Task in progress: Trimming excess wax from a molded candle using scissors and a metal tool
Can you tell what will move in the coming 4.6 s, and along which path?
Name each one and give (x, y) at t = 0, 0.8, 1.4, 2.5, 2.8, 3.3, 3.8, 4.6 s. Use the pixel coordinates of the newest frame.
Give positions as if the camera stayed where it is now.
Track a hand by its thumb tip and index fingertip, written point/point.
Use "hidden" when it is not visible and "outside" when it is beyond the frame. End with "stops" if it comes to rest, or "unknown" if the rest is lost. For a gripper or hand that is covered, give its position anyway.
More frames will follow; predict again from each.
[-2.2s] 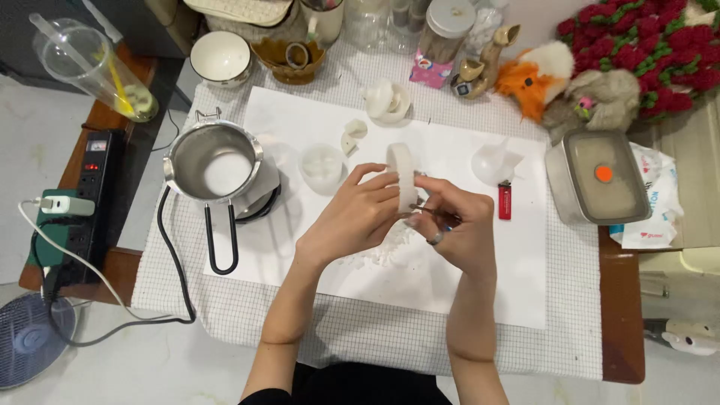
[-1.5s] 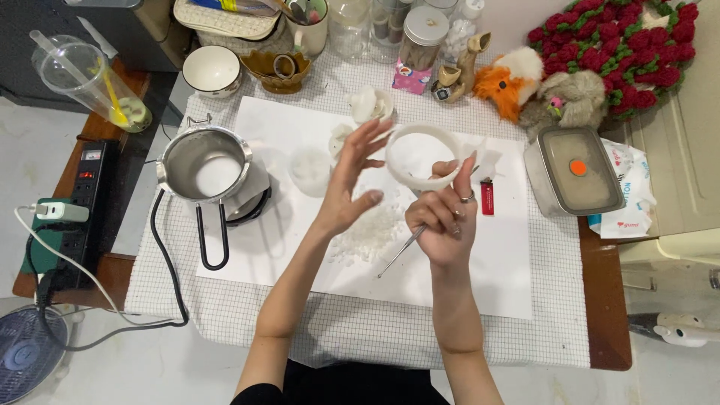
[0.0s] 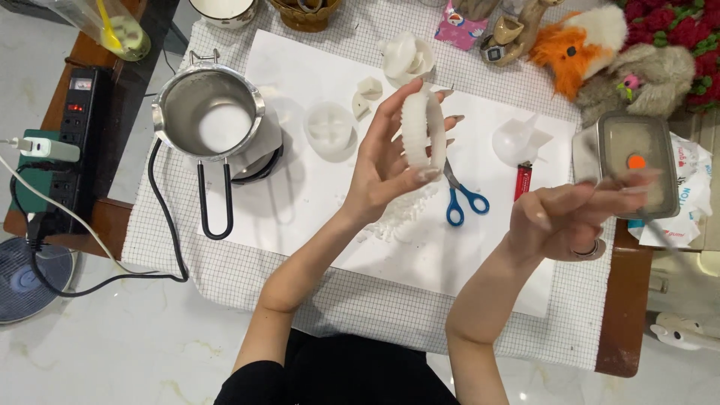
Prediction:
white ribbed ring mold: (422, 135) (364, 130) (365, 135) (417, 155) (451, 133) (424, 137) (385, 105) (389, 118)
long thin metal tool: (658, 234) (671, 199) (597, 192) (541, 213) (535, 230) (524, 249) (469, 220) (412, 196)
left hand: (433, 176)/(416, 85) (330, 123)/(367, 63) (385, 152)/(378, 87) (407, 208)/(417, 117) (433, 160)/(436, 151) (410, 148)/(444, 143) (391, 149)/(407, 90) (384, 161)/(422, 121)
right hand: (578, 232)/(653, 178) (661, 177)/(668, 148) (594, 182)/(545, 186) (483, 203)/(462, 202) (471, 195)/(463, 189) (501, 225)/(498, 205) (468, 208)/(497, 197) (412, 205)/(482, 147)

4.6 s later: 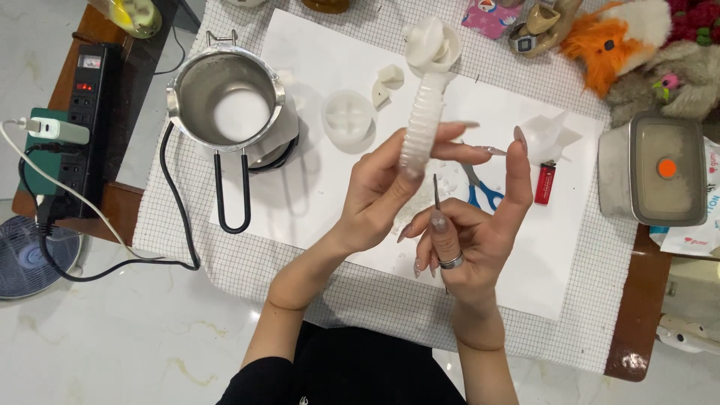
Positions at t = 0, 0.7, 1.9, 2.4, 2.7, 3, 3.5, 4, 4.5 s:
white ribbed ring mold: (424, 121) (440, 149) (407, 163) (400, 164) (412, 132) (431, 122) (444, 142) (418, 150) (419, 154)
long thin metal tool: (438, 202) (441, 223) hidden hidden (432, 215) (425, 218) (439, 215) (427, 219) (432, 217)
left hand: (417, 170)/(459, 125) (436, 209)/(469, 202) (457, 229)/(465, 223) (436, 218)/(465, 216) (426, 191)/(433, 188) (409, 170)/(437, 140) (437, 197)/(472, 168) (428, 216)/(450, 196) (440, 219)/(453, 202)
right hand: (438, 213)/(518, 154) (440, 228)/(511, 159) (432, 235)/(454, 157) (434, 237)/(436, 158) (431, 216)/(456, 140) (428, 228)/(429, 174) (438, 228)/(458, 159) (428, 234)/(434, 182) (434, 239)/(439, 191)

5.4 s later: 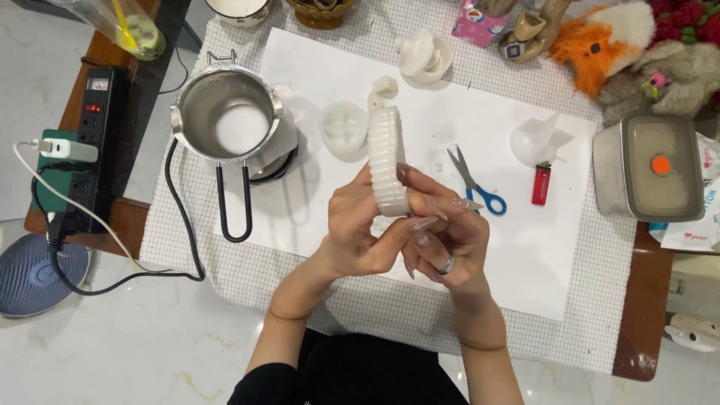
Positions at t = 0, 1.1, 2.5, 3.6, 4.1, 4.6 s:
white ribbed ring mold: (388, 161) (382, 148) (406, 157) (389, 161) (403, 135) (412, 158)
left hand: (422, 213)/(427, 208) (421, 191)/(427, 194) (435, 214)/(446, 206) (425, 194)/(450, 201) (421, 180)/(439, 135) (437, 223)/(449, 179)
right hand: (418, 235)/(417, 186) (418, 218)/(414, 162) (426, 232)/(422, 188) (417, 218)/(404, 192) (417, 230)/(433, 163) (433, 230)/(442, 177)

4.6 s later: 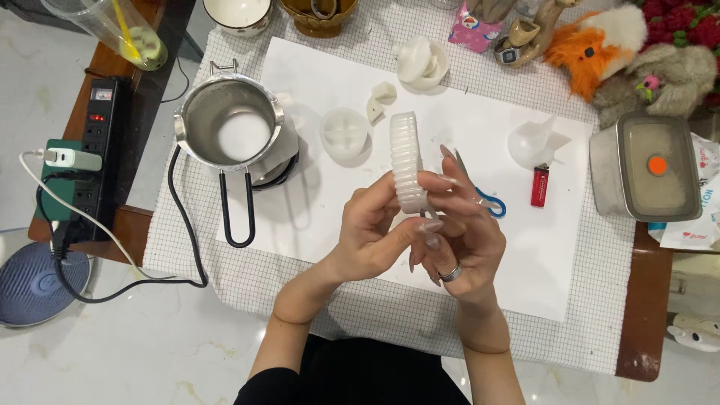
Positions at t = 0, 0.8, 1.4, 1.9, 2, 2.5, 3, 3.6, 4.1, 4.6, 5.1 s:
white ribbed ring mold: (408, 162) (399, 169) (386, 177) (381, 176) (381, 176) (379, 164) (411, 153) (394, 172) (384, 171) (392, 156) (401, 167)
left hand: (434, 225)/(445, 182) (433, 227)/(440, 187) (423, 225)/(434, 214) (437, 213)/(440, 207) (436, 210)/(435, 207) (404, 201)/(436, 180) (408, 194)/(443, 181) (435, 220)/(441, 206) (436, 209)/(448, 206) (394, 192)/(438, 162) (432, 217)/(457, 197)
right hand: (430, 232)/(439, 180) (421, 238)/(414, 204) (419, 242)/(421, 180) (420, 239)/(412, 184) (419, 238)/(411, 182) (435, 227)/(435, 169) (430, 228)/(432, 169) (427, 236)/(434, 171) (422, 232)/(421, 175) (421, 233)/(419, 174) (435, 236)/(459, 160)

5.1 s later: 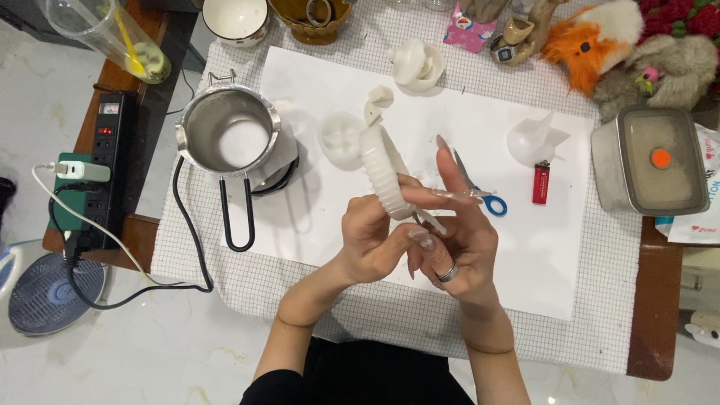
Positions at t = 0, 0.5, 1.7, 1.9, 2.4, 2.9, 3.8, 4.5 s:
white ribbed ring mold: (386, 171) (383, 185) (399, 157) (404, 162) (400, 183) (405, 184) (380, 192) (377, 172)
long thin metal tool: (419, 222) hidden (410, 224) (417, 228) (421, 245) (420, 247) hidden (411, 225)
left hand: (418, 220)/(442, 199) (421, 237)/(440, 220) (399, 202)/(417, 153) (400, 214)/(421, 178) (417, 244)/(425, 201) (399, 235)/(420, 193) (419, 246)/(419, 230) (372, 232)/(413, 202)
right hand: (425, 238)/(447, 162) (412, 244)/(423, 171) (417, 237)/(424, 175) (421, 240)/(416, 198) (418, 253)/(412, 225) (426, 260)/(418, 233) (415, 257)/(408, 229) (415, 239)/(397, 207)

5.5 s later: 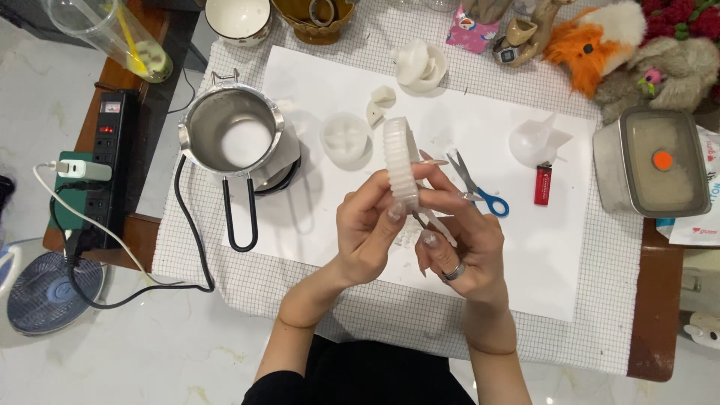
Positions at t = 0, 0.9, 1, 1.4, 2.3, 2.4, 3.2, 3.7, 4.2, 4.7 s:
white ribbed ring mold: (402, 164) (398, 192) (398, 193) (389, 201) (407, 165) (391, 150) (403, 182) (386, 190) (396, 155) (402, 155)
long thin metal tool: (422, 224) (424, 249) (424, 251) (422, 242) (419, 224) (413, 231) (421, 238) (416, 226) (412, 215) (414, 222)
left hand: (400, 200)/(425, 172) (430, 255)/(426, 203) (437, 254)/(435, 203) (429, 251)/(428, 215) (384, 192)/(413, 150) (361, 177)/(385, 131) (435, 241)/(437, 192) (418, 241)/(416, 216) (385, 189)/(421, 177) (399, 192)/(424, 173)
right hand: (430, 235)/(417, 197) (425, 261)/(421, 217) (422, 258)/(417, 211) (423, 259)/(410, 236) (427, 239)/(411, 211) (423, 242)/(410, 193) (425, 249)/(408, 231) (420, 250)/(401, 225) (421, 228)/(399, 191) (426, 237)/(436, 169)

